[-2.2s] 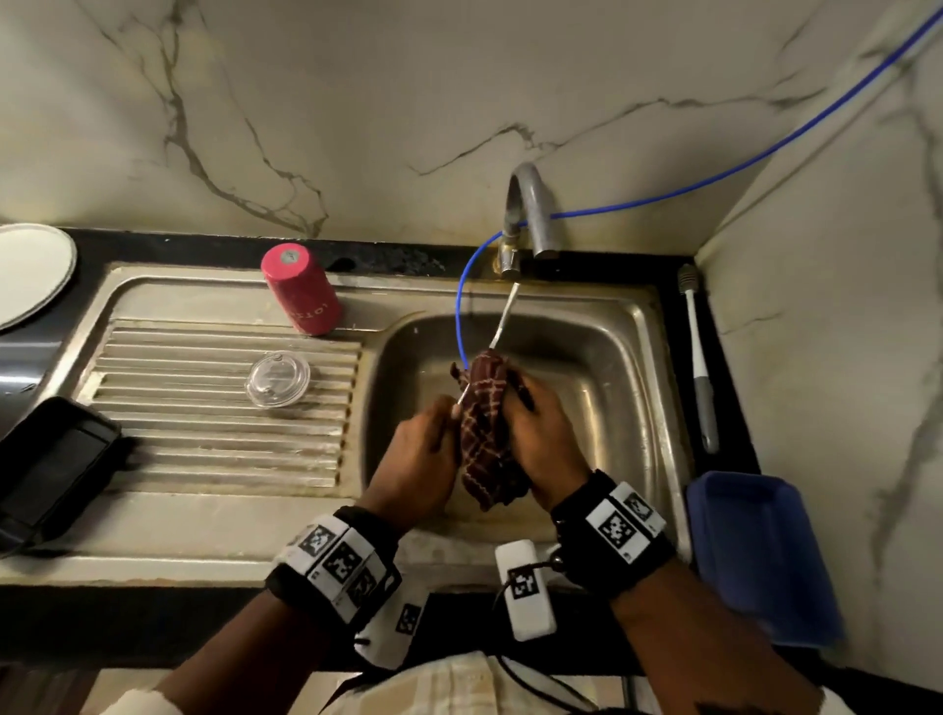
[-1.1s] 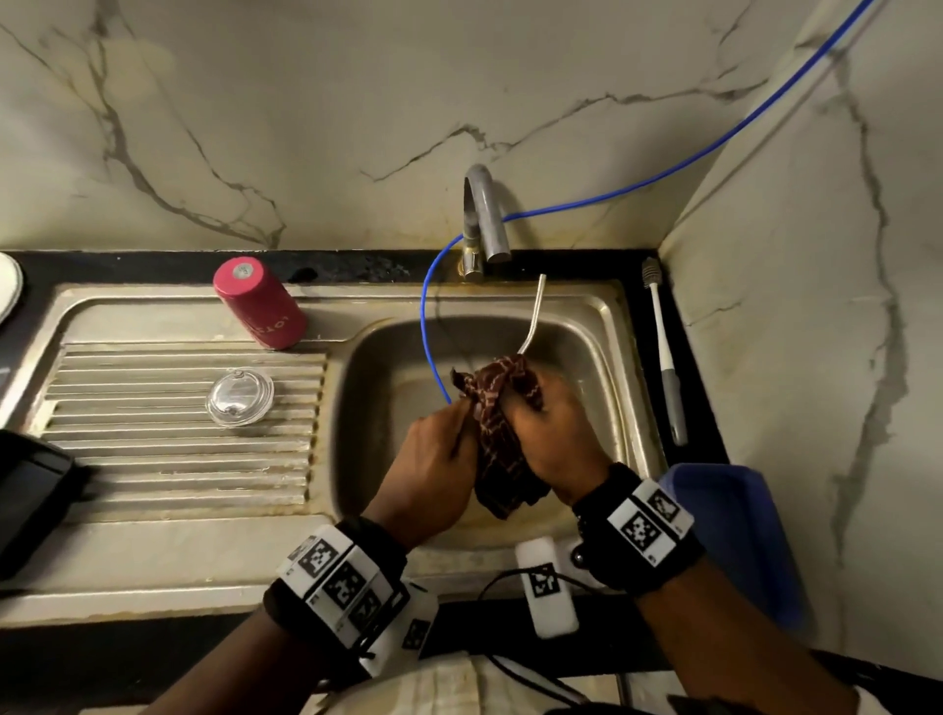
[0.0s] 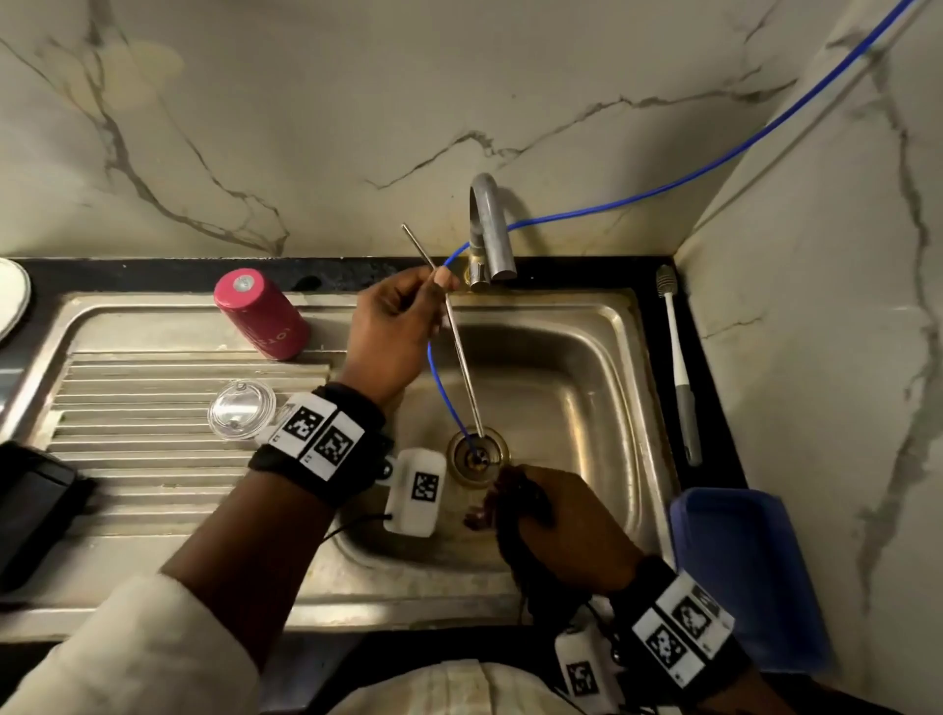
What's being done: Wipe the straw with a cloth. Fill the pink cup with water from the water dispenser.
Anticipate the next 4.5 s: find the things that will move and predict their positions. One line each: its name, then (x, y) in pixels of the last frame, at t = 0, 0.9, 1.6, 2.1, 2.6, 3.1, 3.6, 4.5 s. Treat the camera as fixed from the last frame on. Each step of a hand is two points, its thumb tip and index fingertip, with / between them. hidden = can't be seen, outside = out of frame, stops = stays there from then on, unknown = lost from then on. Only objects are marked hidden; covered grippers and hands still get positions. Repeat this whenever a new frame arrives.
bent metal straw: (452, 329) (288, 428) (284, 470) (280, 506) (280, 506) (280, 506) (280, 506) hidden
dark red checked cloth: (526, 538) (589, 487) (775, 542) (729, 526) hidden hidden hidden hidden
pink cup: (261, 313) (261, 313) (261, 313) (261, 313) (261, 313) (270, 315) (264, 254) hidden
left hand: (440, 275)/(457, 291) (286, 440)/(285, 442) (400, 432)/(381, 436) (481, 462)/(476, 448) (364, 344)/(348, 331) (274, 310)/(249, 258) (242, 250)/(211, 270) unknown
right hand: (503, 489)/(499, 501) (577, 435)/(578, 452) (770, 505)/(782, 503) (715, 536)/(731, 504) (583, 439)/(586, 418) (472, 392)/(474, 380) (419, 341)/(420, 320) unknown

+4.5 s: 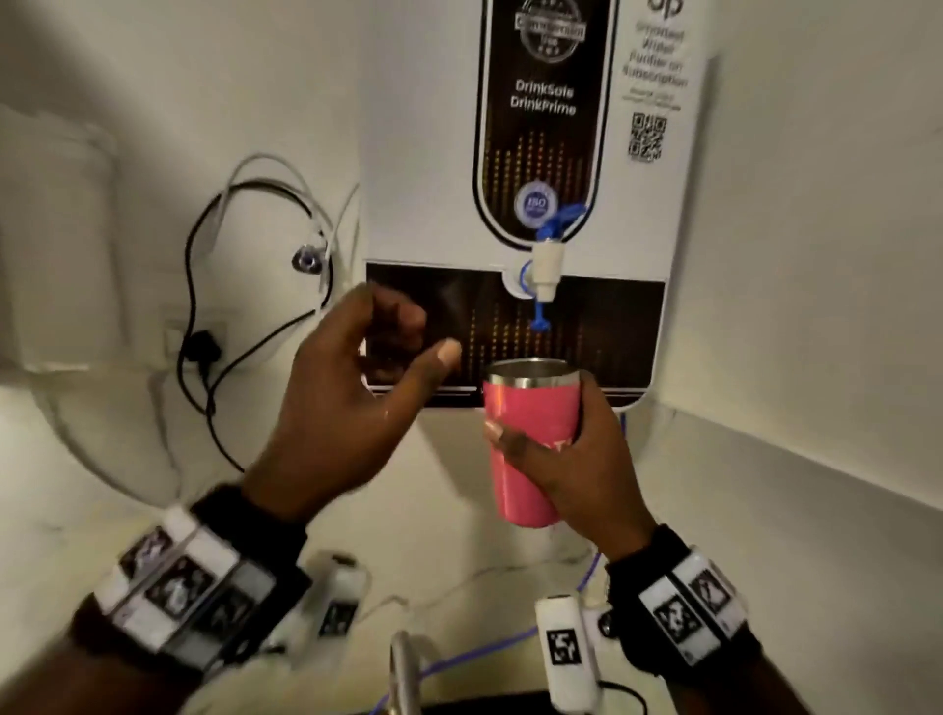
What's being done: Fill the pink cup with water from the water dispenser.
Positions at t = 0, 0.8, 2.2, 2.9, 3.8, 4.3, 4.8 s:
pink cup: (532, 439) (560, 377) (556, 387) (557, 389) (554, 408) (550, 423) (551, 423)
blue dispenser tap lever: (560, 221) (557, 202) (548, 214) stops
left hand: (451, 339)/(421, 322) (540, 178)/(548, 212) (535, 199)/(538, 221) (534, 199)/(536, 221) (534, 203)/(537, 221) (533, 206)/(535, 221) (536, 202)/(539, 213)
right hand: (491, 426)/(538, 376) (517, 352)/(561, 317) (517, 372)/(560, 318) (517, 375)/(561, 320) (514, 397)/(559, 340) (507, 411)/(552, 359) (510, 414)/(555, 360)

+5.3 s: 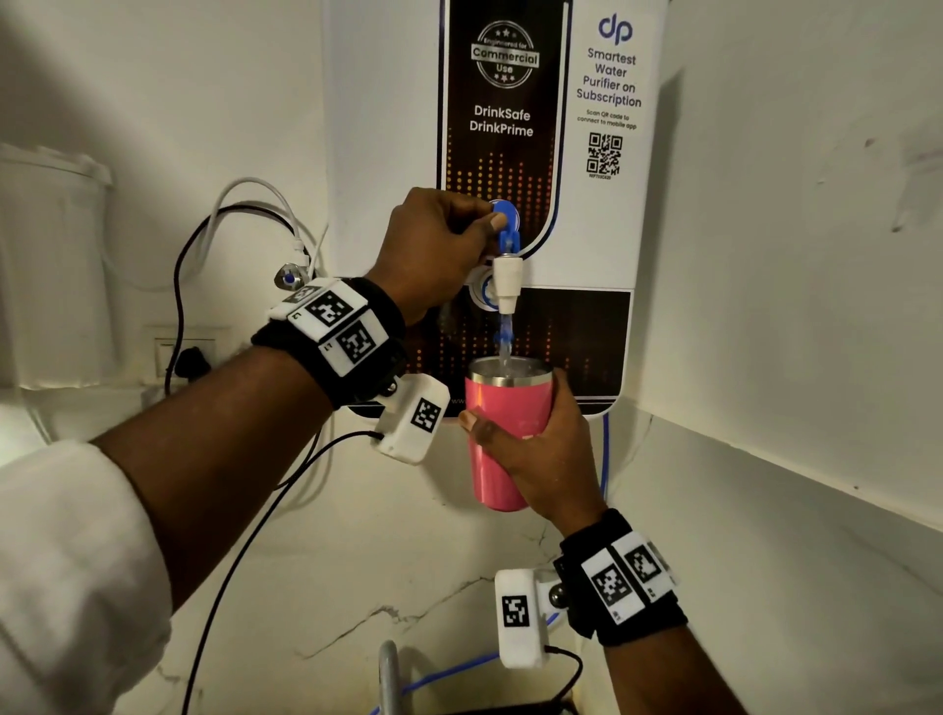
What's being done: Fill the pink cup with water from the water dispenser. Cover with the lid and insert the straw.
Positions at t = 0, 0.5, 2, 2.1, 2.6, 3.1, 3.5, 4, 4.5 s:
pink cup: (508, 433) (508, 435) outside outside outside outside outside outside outside
left hand: (495, 213)/(504, 221) (507, 232)/(511, 216) outside outside outside outside outside outside outside
right hand: (471, 422)/(518, 372) (467, 428)/(514, 377) outside outside outside outside outside outside outside

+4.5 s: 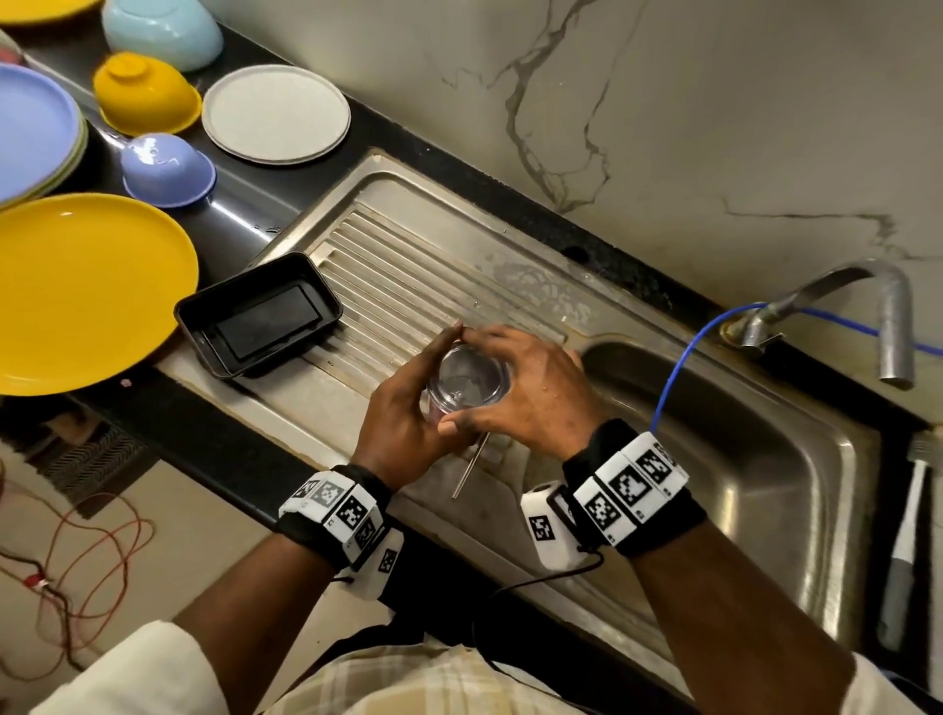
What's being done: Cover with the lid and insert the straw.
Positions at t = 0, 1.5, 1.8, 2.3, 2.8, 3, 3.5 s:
bent metal straw: (474, 457) (592, 326) (578, 293) (507, 338) (515, 359) (521, 361) (584, 282)
pink cup: (469, 385) (467, 393) (469, 392) (467, 394) (466, 394) (469, 397) (521, 317)
clear plastic lid: (469, 376) (471, 383) (473, 382) (471, 386) (472, 386) (475, 386) (535, 296)
left hand: (485, 423)/(449, 323) (491, 429)/(456, 336) (491, 428)/(457, 335) (491, 430)/(459, 336) (467, 439)/(464, 355) (472, 439)/(457, 363) (454, 468)/(439, 382)
right hand: (437, 423)/(460, 329) (570, 321)/(576, 320) (560, 287)/(566, 281) (491, 346)/(490, 339) (467, 411)/(487, 327) (443, 449)/(467, 339) (490, 338)/(534, 270)

